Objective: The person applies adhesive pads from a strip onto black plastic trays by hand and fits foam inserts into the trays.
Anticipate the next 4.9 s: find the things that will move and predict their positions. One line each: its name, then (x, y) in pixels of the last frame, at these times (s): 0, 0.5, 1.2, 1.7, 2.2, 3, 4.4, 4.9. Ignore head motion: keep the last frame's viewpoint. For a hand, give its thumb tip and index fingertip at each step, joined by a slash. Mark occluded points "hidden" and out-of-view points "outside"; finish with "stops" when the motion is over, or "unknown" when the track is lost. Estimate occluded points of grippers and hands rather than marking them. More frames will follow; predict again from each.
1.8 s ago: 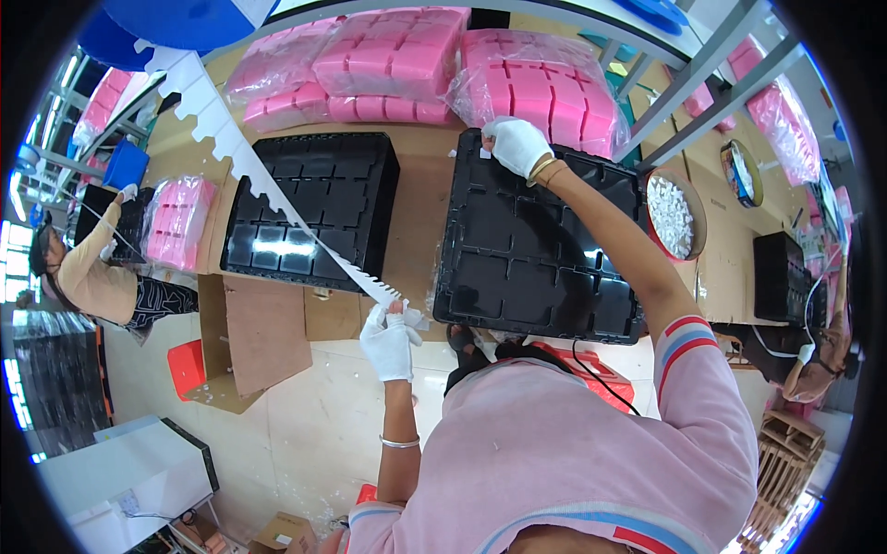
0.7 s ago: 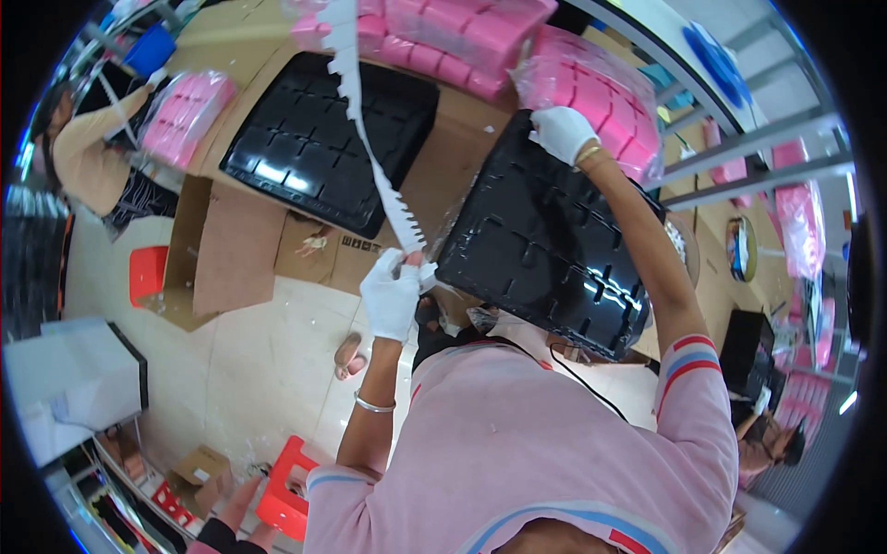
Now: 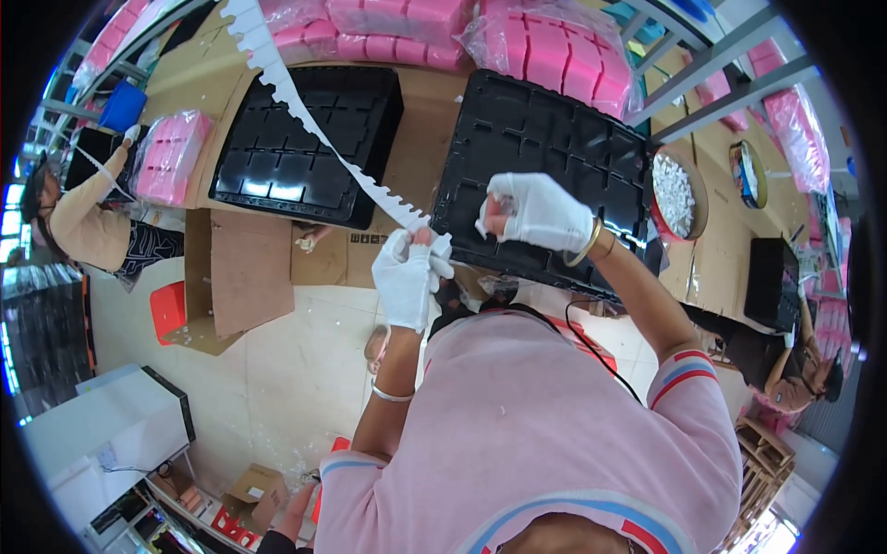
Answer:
white adhesive pad strip: (319, 134) (344, 127) (353, 149) (361, 165) (348, 151) (379, 115) (333, 169) (275, 203)
small white adhesive pad: hidden (465, 255) (465, 233) (464, 237) (462, 247) hidden hidden hidden
small white adhesive pad: hidden hidden hidden hidden hidden (504, 245) (593, 270) (601, 277)
left hand: (426, 228)/(434, 236) (444, 234)/(446, 245) (423, 276)/(417, 287) (430, 261)/(426, 262) (429, 256)/(424, 257) (502, 254)/(495, 247) (450, 250)/(447, 253) (451, 302)/(441, 309)
right hand: (490, 223)/(495, 216) (476, 255)/(475, 247) (470, 226)/(476, 224) (468, 230)/(474, 227) (471, 248)/(474, 242) (512, 241)/(513, 238) (604, 268)/(608, 264) (606, 272)/(611, 271)

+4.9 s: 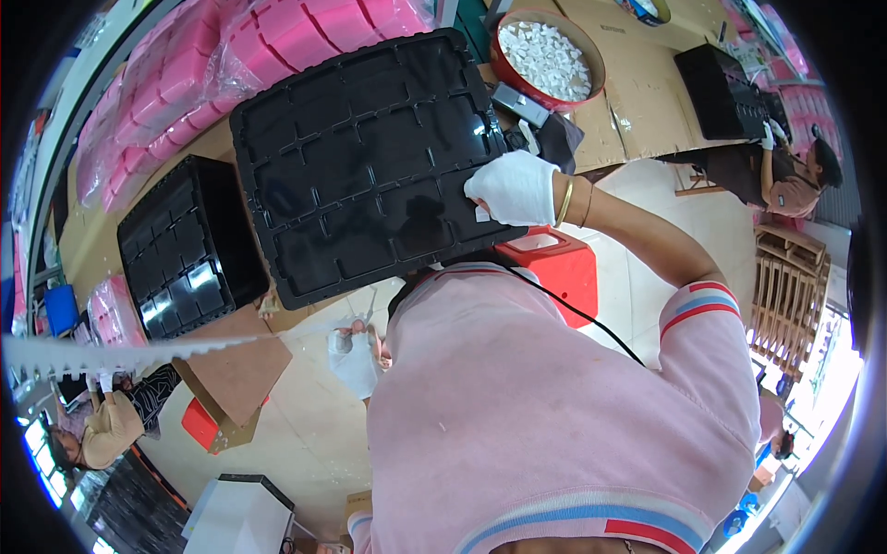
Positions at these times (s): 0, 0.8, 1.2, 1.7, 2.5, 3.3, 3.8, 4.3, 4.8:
white adhesive pad strip: (173, 352) (193, 272) (191, 283) (200, 272) (186, 309) (193, 300) (157, 371) (172, 341) (168, 291)
small white adhesive pad: hidden hidden hidden hidden hidden (405, 153) (435, 58) (437, 59) hidden
left hand: (355, 321)/(351, 331) (353, 281)/(345, 278) (349, 268)/(341, 269) (353, 264)/(345, 266) (360, 254)/(350, 249) (341, 265)/(344, 265) (326, 323)/(332, 326) (312, 285)/(307, 284) (313, 282)/(309, 279)
right hand: (486, 206)/(491, 201) (491, 218)/(492, 214) (484, 221)/(484, 216) (487, 238)/(487, 232) (502, 87)/(506, 83) (420, 142)/(420, 131) (441, 48)/(442, 50) (439, 52)/(443, 51) (438, 62)/(438, 62)

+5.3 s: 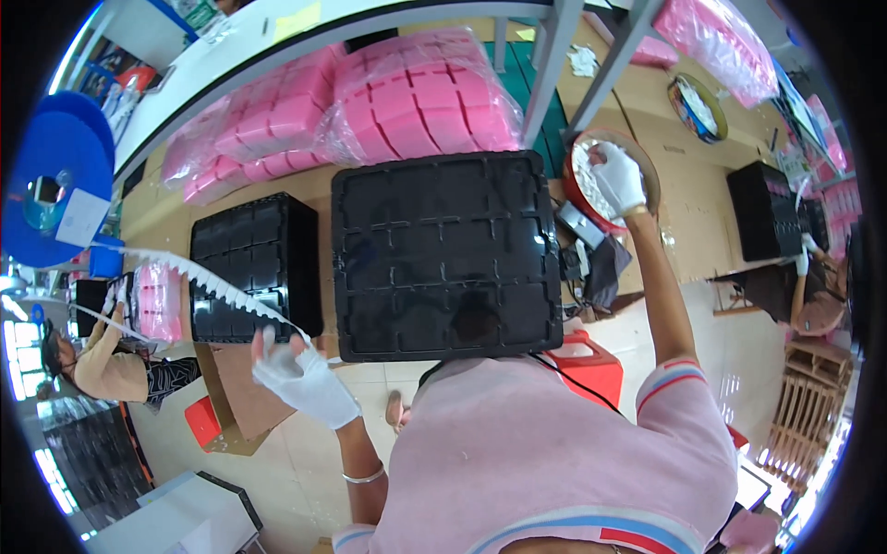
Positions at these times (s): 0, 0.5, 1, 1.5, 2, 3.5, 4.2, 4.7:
pink foam insert sheet: hidden hidden hidden hidden (421, 96) (429, 83) (460, 228) (444, 246)
left hand: (298, 327)/(278, 324) (764, 411)/(760, 399) (788, 379)/(788, 366) (477, 141)/(479, 130) (369, 129)/(365, 125) (384, 134)/(368, 101) (378, 297)/(387, 292) (355, 331)/(366, 327)
right hand: (590, 164)/(587, 154) (411, 348)/(404, 356) (382, 357)/(388, 368) (469, 132)/(464, 115) (455, 102)/(459, 100) (455, 51)/(457, 46) (510, 305)/(511, 303) (497, 313)/(497, 312)

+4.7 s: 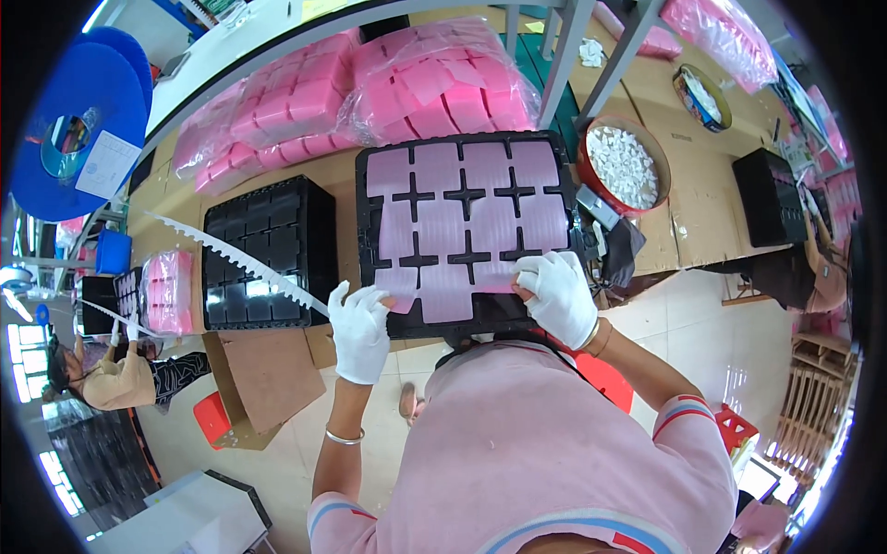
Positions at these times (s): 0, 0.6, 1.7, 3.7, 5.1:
black plastic tray: (468, 233) (468, 233) (468, 233) (260, 256) (246, 267)
left hand: (378, 310)/(389, 305) (427, 232)/(405, 188) (429, 343)/(402, 294) (266, 310)/(246, 317) (369, 268)/(371, 272)
right hand: (522, 286)/(522, 285) (505, 221)/(514, 178) (526, 331)/(529, 287) (308, 238)/(296, 214) (395, 262)/(399, 259)

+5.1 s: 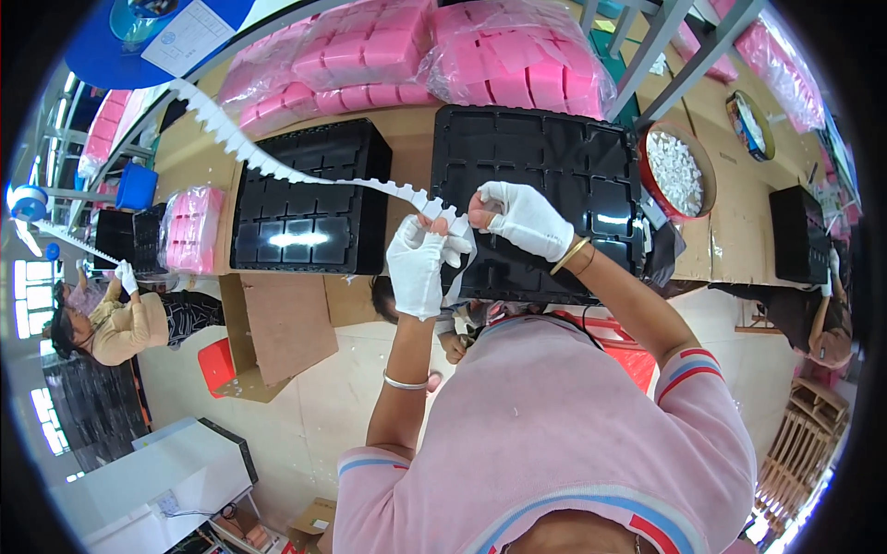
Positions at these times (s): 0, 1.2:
small white adhesive pad: (463, 222) (465, 128)
left hand: (444, 218)/(444, 223) (455, 253)/(455, 257)
right hand: (470, 216)/(471, 215) (469, 122)/(475, 120)

